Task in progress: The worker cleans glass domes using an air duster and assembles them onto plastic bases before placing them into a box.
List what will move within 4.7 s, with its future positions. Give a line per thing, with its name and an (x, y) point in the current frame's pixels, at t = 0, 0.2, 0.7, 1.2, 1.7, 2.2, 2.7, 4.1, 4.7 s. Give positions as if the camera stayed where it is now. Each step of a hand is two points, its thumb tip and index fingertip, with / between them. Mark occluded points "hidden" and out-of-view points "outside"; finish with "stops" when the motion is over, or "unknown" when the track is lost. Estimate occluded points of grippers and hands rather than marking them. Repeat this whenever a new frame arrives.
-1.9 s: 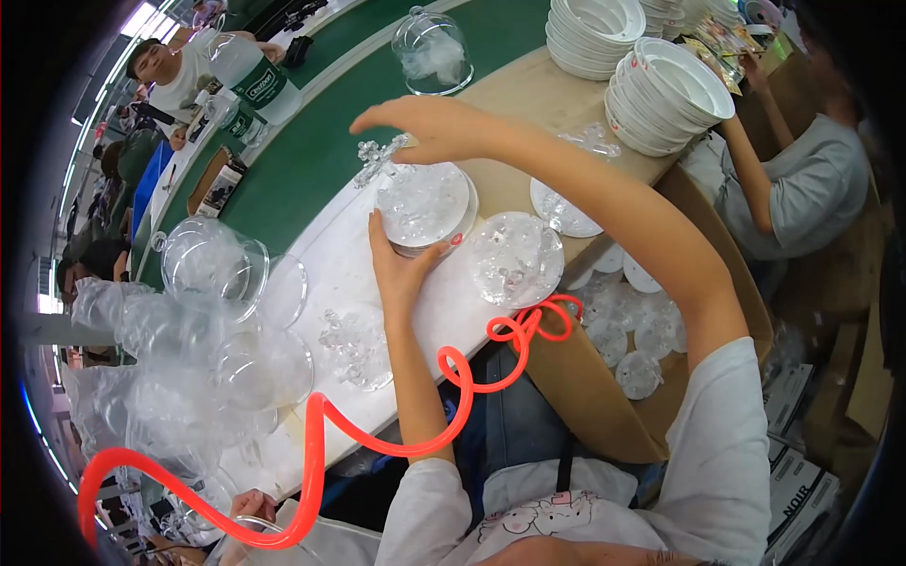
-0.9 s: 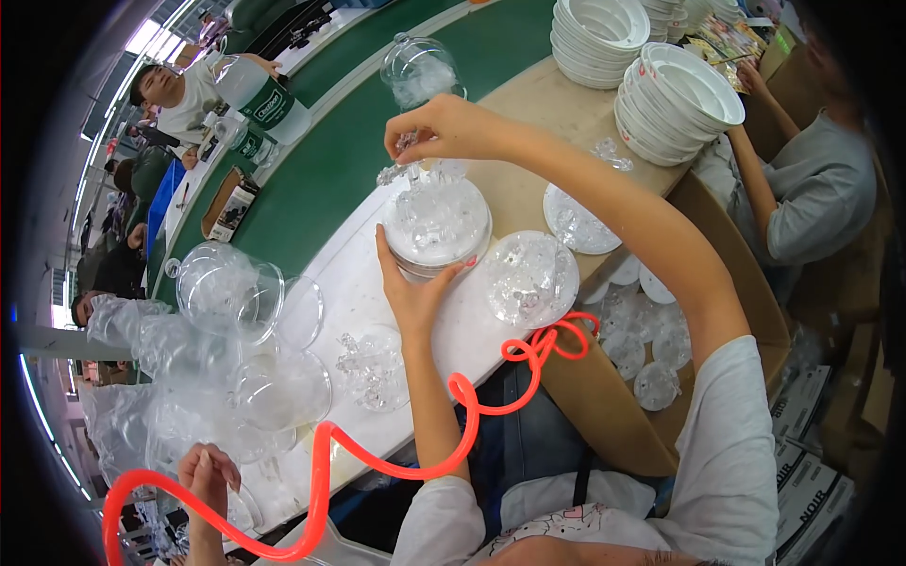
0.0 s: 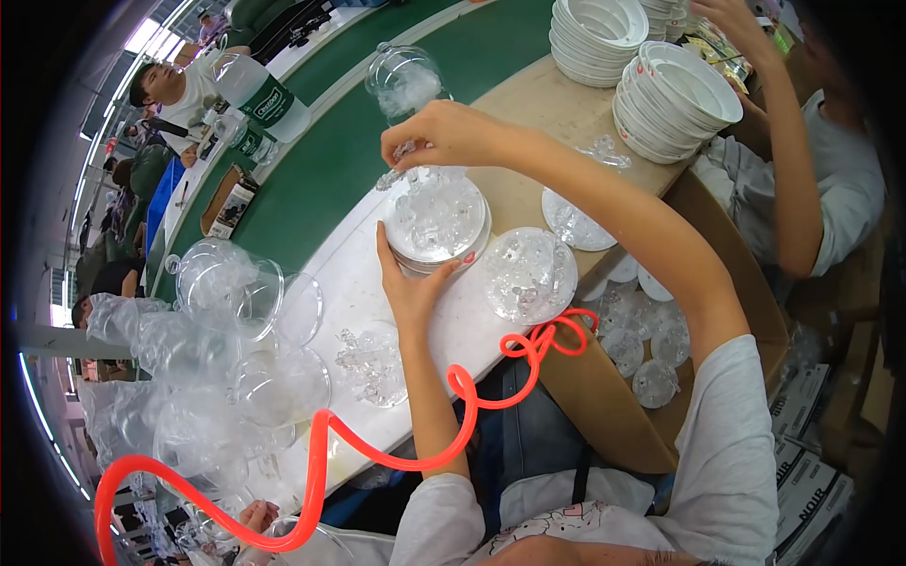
clear cross ornament on white disc: (430, 209) (431, 211) (431, 213) (426, 217) (430, 218) (399, 263) stops
white plastic ring base: (439, 231) (439, 231) (441, 231) (437, 233) (440, 235) (446, 231) (418, 275) stops
white plastic ring base: (689, 85) (689, 85) (689, 85) (689, 85) (689, 85) (689, 85) (689, 85) (650, 68) (624, 76)
left hand: (460, 263)/(382, 223) (459, 264)/(383, 225) (457, 264)/(388, 227) (453, 264)/(384, 228) (324, 241)/(337, 248) (373, 223)/(376, 231) (487, 329)/(466, 303) (359, 255)/(359, 255) (404, 448)/(399, 431)
right hand: (400, 171)/(399, 160) (397, 175)/(395, 167) (387, 183)/(385, 174) (382, 189)/(380, 180) (385, 186)/(381, 178) (453, 179)/(434, 141) (535, 191)/(516, 189) (710, 110)/(703, 97) (751, 162)/(743, 146)

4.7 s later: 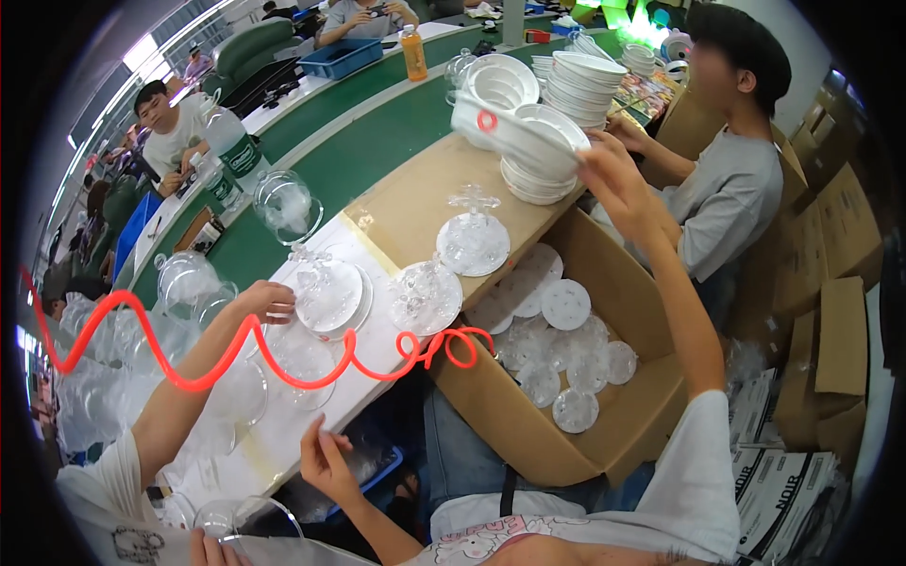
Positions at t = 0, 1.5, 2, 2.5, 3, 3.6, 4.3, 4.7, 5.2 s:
clear cross ornament on white disc: hidden (323, 446) (327, 453) (333, 458) (337, 453) (368, 438) (340, 439) (281, 365) (312, 306)
white plastic ring base: (517, 137) (372, 201) (366, 218) (370, 212) (327, 307) (318, 321) (322, 309) (328, 328) (320, 341)
left hand: (320, 433)/(317, 418) (336, 449)/(304, 446) (348, 460)/(317, 452) (354, 468)/(310, 464) (358, 464)/(302, 456) (387, 451)/(340, 435) (358, 446)/(313, 437) (293, 352)/(273, 355) (336, 290)/(280, 305)
right hand: (581, 173)/(575, 162) (391, 209)/(386, 205) (396, 225)/(382, 218) (356, 248)/(354, 247) (346, 288)/(347, 284) (355, 319)/(341, 320) (337, 304)/(336, 312) (358, 337)/(361, 322) (312, 317)/(337, 279)

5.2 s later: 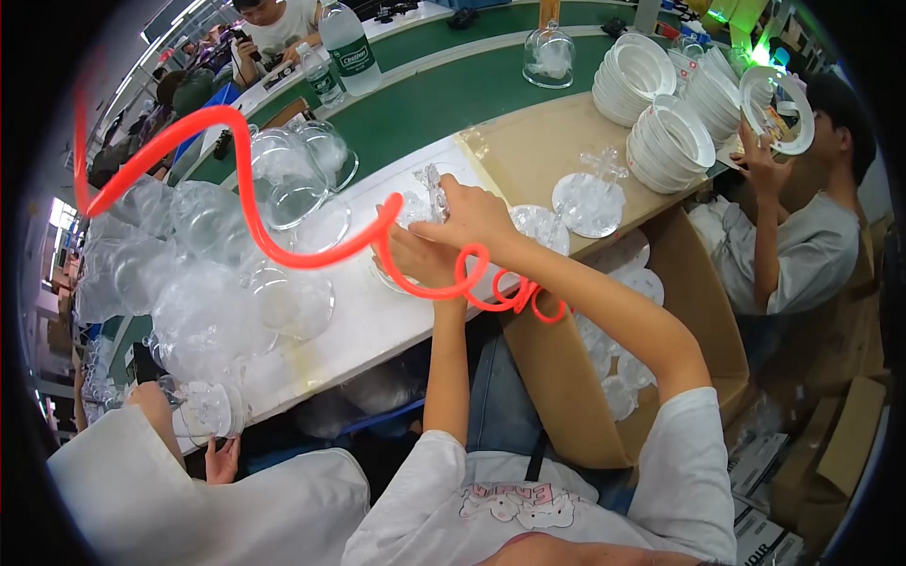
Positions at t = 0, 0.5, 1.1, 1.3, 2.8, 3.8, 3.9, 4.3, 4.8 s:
clear cross ornament on white disc: (422, 215) (429, 215) (432, 234) (435, 233) (433, 238) stops
white plastic ring base: (415, 255) (420, 251) (435, 251) stops
left hand: (445, 208)/(384, 207) (440, 280)/(366, 249) (448, 292)/(382, 227) (447, 293)/(387, 231) (450, 293)/(397, 231) stops
right hand: (417, 227)/(449, 198) (443, 166)/(450, 157) (413, 195)/(415, 183) (414, 195)/(417, 179) (422, 195)/(430, 185) stops

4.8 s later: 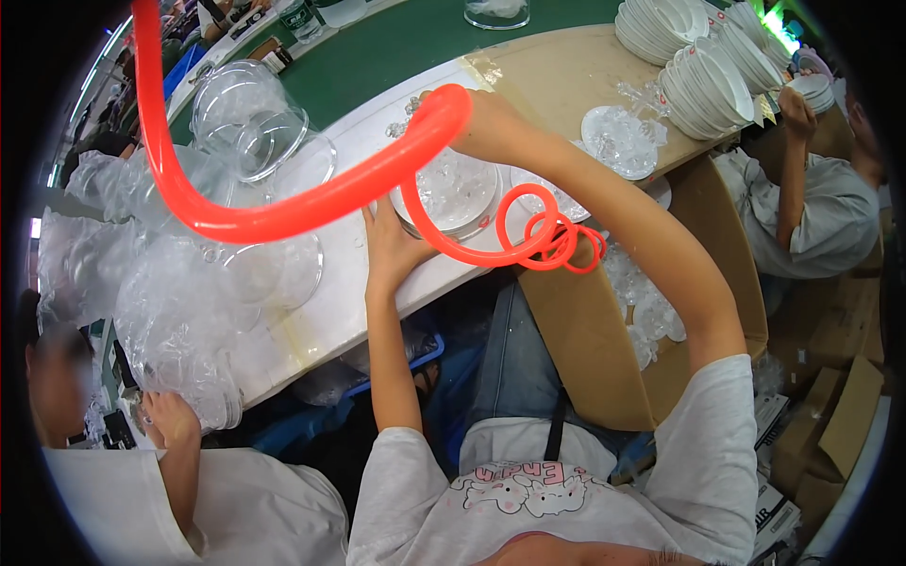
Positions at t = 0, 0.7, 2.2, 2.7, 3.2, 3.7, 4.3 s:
clear cross ornament on white disc: (444, 181) (438, 189) (374, 210) stops
white plastic ring base: (447, 197) (441, 206) (384, 220) stops
white plastic ring base: (722, 82) (722, 82) (722, 82) (713, 67) (489, 40) (482, 105) (475, 112)
left hand: (458, 241)/(394, 169) (457, 253)/(380, 183) (389, 267)/(334, 215) (366, 317)/(350, 293) (514, 98)/(466, 31) (460, 145)/(471, 116) (482, 154)/(474, 133)
right hand: (424, 125)/(433, 112) (410, 137)/(412, 121) (659, 70)/(658, 52) (721, 71)/(725, 69) (499, 60)/(507, 54) (622, 174)/(613, 128) (578, 185)/(586, 128)

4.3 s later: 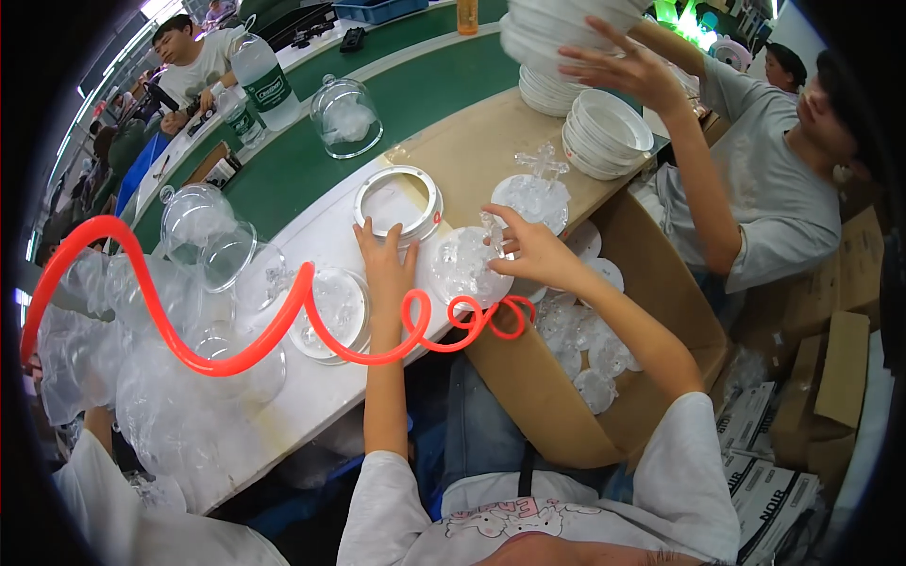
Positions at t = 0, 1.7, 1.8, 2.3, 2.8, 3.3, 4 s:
clear cross ornament on white disc: (473, 265) (424, 221) stops
white plastic ring base: (398, 207) (430, 244) stops
left hand: (410, 244)/(400, 226) (449, 278)/(370, 229) stops
right hand: (492, 259)/(493, 203) (417, 181)/(403, 171) (417, 182)/(403, 172) (425, 181)/(406, 169) (419, 182)/(398, 173) stops

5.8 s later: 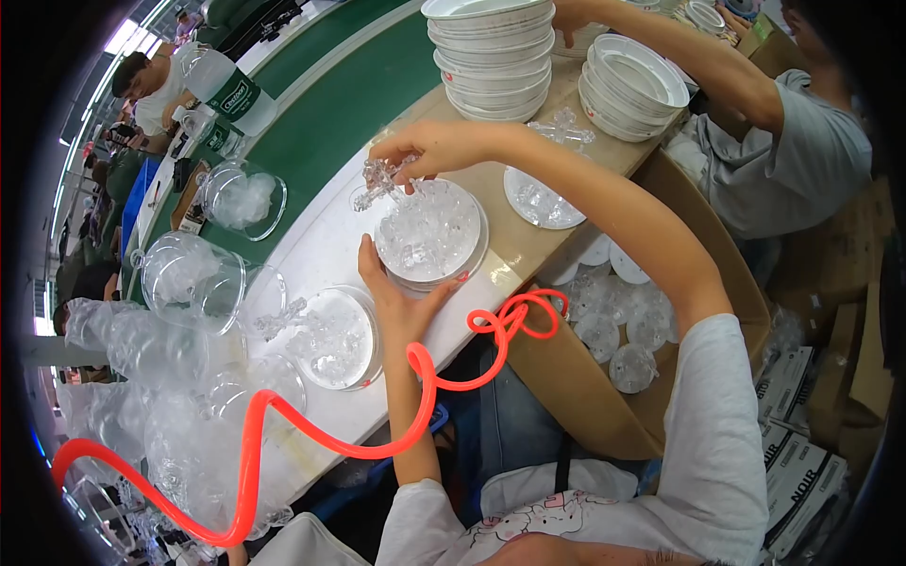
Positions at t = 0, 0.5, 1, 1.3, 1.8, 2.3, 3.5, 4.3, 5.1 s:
clear cross ornament on white disc: (422, 222) (421, 223) (421, 223) (427, 222) (425, 223) (421, 221) (361, 233) stops
white plastic ring base: (432, 245) (433, 244) (433, 243) (437, 241) (434, 243) (432, 243) (376, 250) stops
white plastic ring base: (487, 8) (487, 8) (487, 8) (487, 8) (487, 8) (487, 8) (396, 128) (479, 246) (483, 223)
clear cross ornament on white disc: (549, 183) (549, 183) (549, 183) (549, 183) (549, 183) (549, 183) (549, 183) (549, 183) (569, 165)
right hand: (399, 185)/(371, 176) (400, 181)/(376, 178) (400, 186)/(375, 181) (406, 180)/(381, 173) (404, 185)/(379, 171) (464, 259)/(467, 191) (510, 144)/(479, 128) (528, 356)/(520, 363) (592, 131)/(593, 112)

